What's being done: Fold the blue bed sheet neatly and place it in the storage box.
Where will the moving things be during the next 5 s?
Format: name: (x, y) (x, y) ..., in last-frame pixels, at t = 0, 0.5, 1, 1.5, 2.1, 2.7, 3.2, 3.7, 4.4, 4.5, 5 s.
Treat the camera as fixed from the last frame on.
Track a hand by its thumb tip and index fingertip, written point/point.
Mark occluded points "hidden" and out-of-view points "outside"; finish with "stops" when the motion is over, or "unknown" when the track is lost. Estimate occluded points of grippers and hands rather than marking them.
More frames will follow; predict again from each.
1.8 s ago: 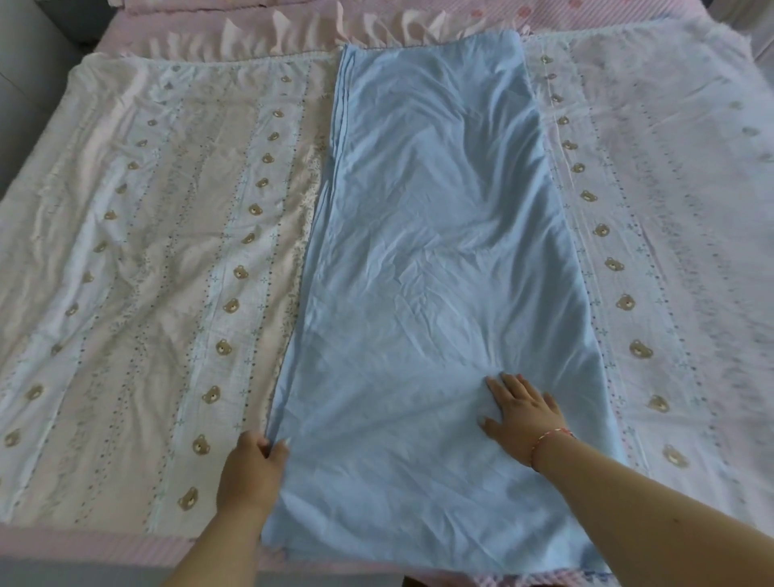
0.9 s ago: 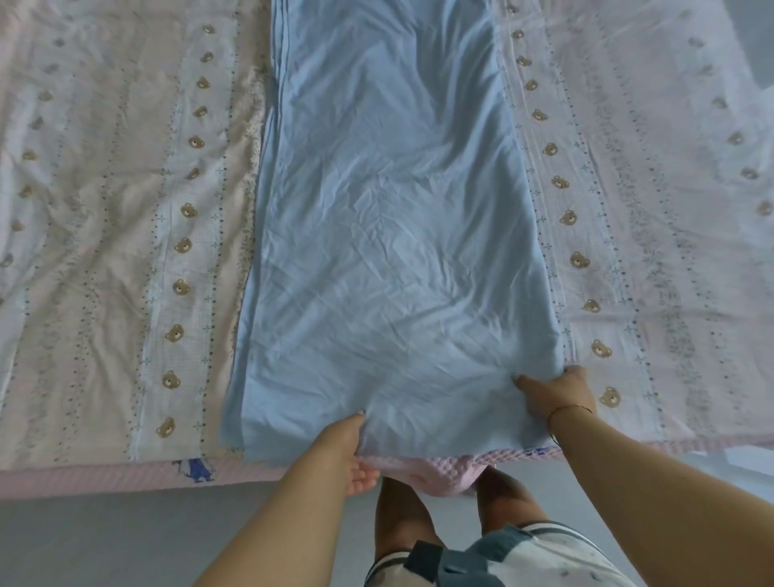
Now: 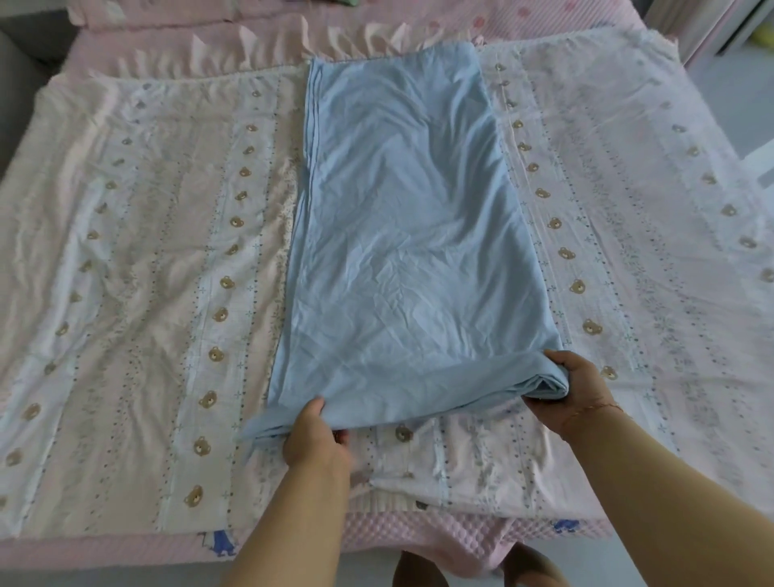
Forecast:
light blue bed sheet: (409, 248) (411, 212) (420, 189) (405, 189) (404, 184) (403, 167) (409, 99) (459, 92) (427, 179) (424, 172) (417, 199)
left hand: (326, 392)/(319, 400) (307, 218)/(310, 227) (312, 129)/(311, 135) (393, 234)/(384, 231) (377, 248)/(362, 244) (344, 237)/(343, 240) (322, 135)/(316, 137) (280, 60)/(291, 75) (321, 107)/(329, 114) (319, 89)/(329, 102) (367, 206)/(348, 190)
right hand: (532, 345)/(530, 351) (525, 229)/(523, 237) (511, 124)/(505, 138) (444, 206)/(443, 201) (463, 245)/(483, 248) (477, 221)/(486, 234) (514, 103)/(526, 115) (648, 3)/(648, 2) (514, 69)/(511, 103) (503, 63)/(502, 92) (476, 187)/(494, 169)

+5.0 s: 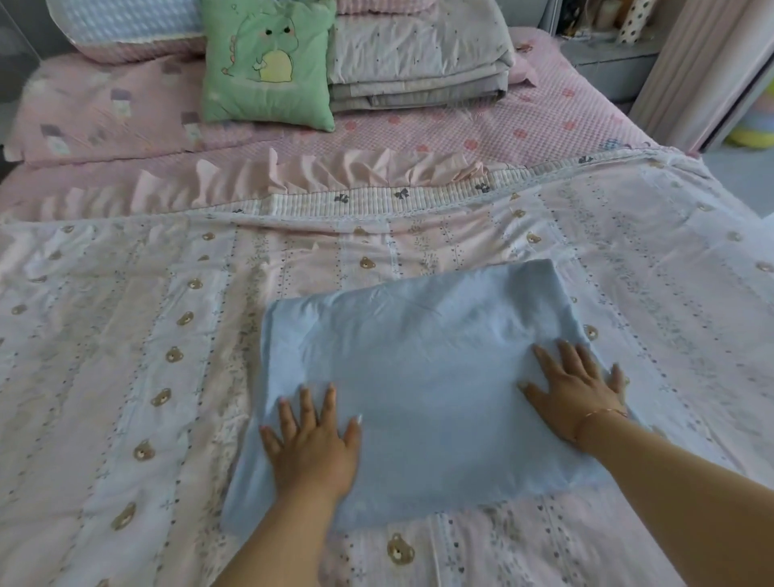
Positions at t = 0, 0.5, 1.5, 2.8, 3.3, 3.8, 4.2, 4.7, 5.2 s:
light blue bed sheet: (429, 393) (429, 397) outside hidden hidden hidden hidden hidden hidden
left hand: (354, 414)/(325, 382) (327, 392)/(256, 391) unknown
right hand: (520, 377)/(537, 342) (529, 375)/(562, 338) outside unknown

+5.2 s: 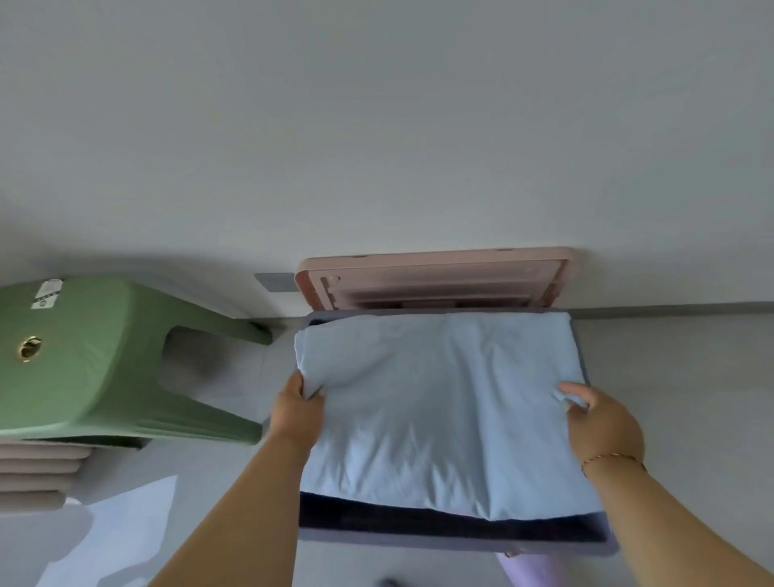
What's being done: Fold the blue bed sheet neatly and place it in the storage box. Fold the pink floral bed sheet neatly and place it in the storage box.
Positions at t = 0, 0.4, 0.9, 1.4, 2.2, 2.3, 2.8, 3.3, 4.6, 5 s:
left hand: (320, 386)/(319, 376) (337, 403)/(333, 409) (353, 408)/(338, 387) (380, 381)/(368, 375) (513, 250)/(513, 267) (572, 195)/(577, 217) unknown
right hand: (579, 400)/(560, 382) (560, 416)/(545, 397) (516, 407)/(512, 389) (485, 364)/(486, 352) outside outside unknown

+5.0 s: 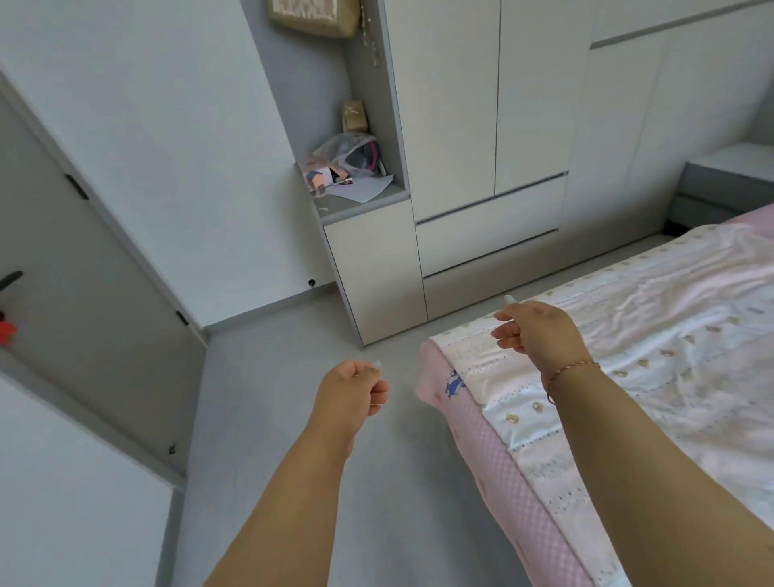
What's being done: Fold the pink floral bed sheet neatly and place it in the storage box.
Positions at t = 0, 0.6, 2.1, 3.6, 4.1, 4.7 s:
pink floral striped bed sheet: (665, 387) (665, 387) (610, 351) (627, 355) (649, 353) (657, 363)
left hand: (374, 366)/(381, 371) (405, 282)/(409, 286) (434, 318)/(435, 318) (461, 298)/(472, 292) (478, 308)/(481, 314) (476, 309)/(474, 313)
right hand: (506, 298)/(494, 319) (507, 253)/(497, 268) (480, 304)/(483, 311) (488, 297)/(481, 312) (498, 305)/(494, 306) (505, 308)/(501, 308)

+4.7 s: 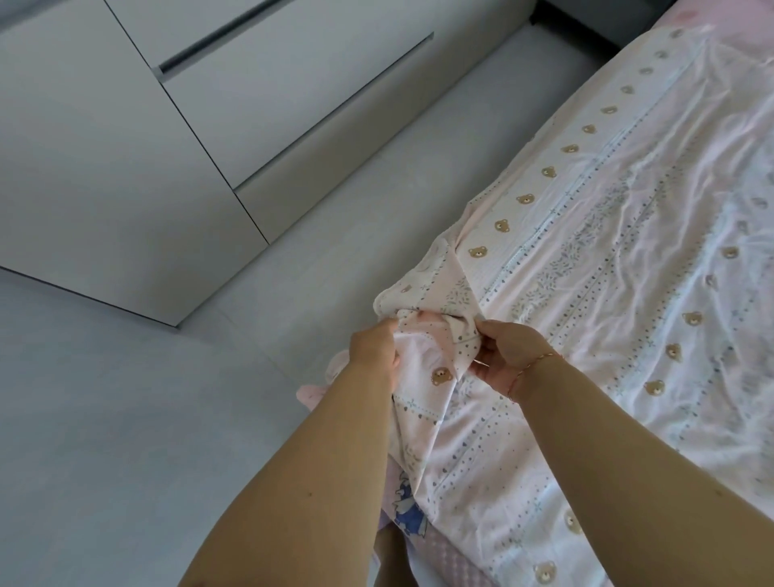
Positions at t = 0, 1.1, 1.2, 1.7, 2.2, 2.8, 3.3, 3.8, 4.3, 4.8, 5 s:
pink floral striped bed sheet: (641, 303) (692, 317) (697, 320) (719, 315) (719, 290) outside outside outside outside hidden hidden
left hand: (399, 321)/(397, 331) (479, 304)/(464, 291) (487, 302)/(467, 289) (521, 297)/(502, 296) (330, 111)/(338, 146) (452, 206)/(474, 253) (522, 355)/(526, 372) (612, 368)/(548, 418) (756, 584)/(706, 568) unknown
right hand: (470, 325)/(461, 327) (580, 307)/(556, 319) (578, 309)/(554, 323) (574, 303)/(550, 319) (570, 270)/(543, 290) (517, 145)/(478, 163) (514, 213)/(497, 218) (730, 175)/(738, 167) outside outside unknown

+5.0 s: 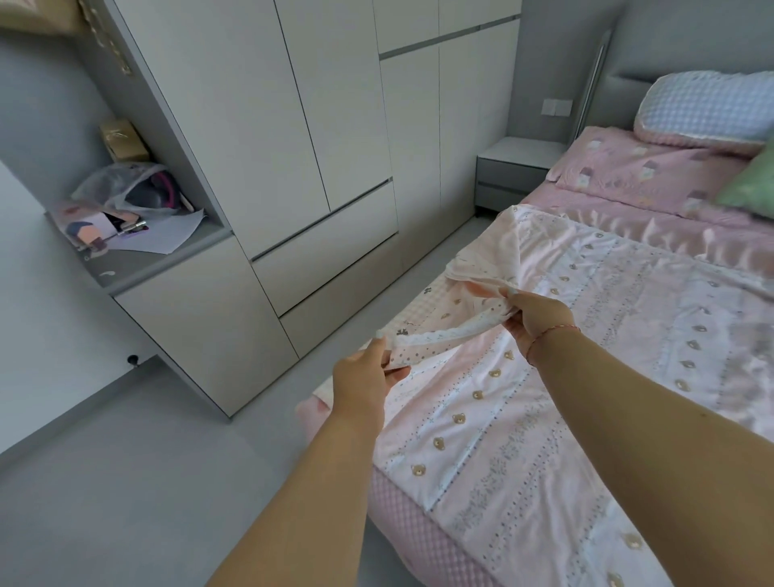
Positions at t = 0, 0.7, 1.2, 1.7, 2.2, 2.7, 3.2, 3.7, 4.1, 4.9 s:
pink floral striped bed sheet: (635, 357) outside outside outside outside hidden hidden hidden hidden hidden
left hand: (384, 335)/(398, 350) (570, 472)/(563, 459) outside outside outside unknown
right hand: (501, 296)/(494, 291) (636, 357)/(636, 360) outside outside outside outside unknown

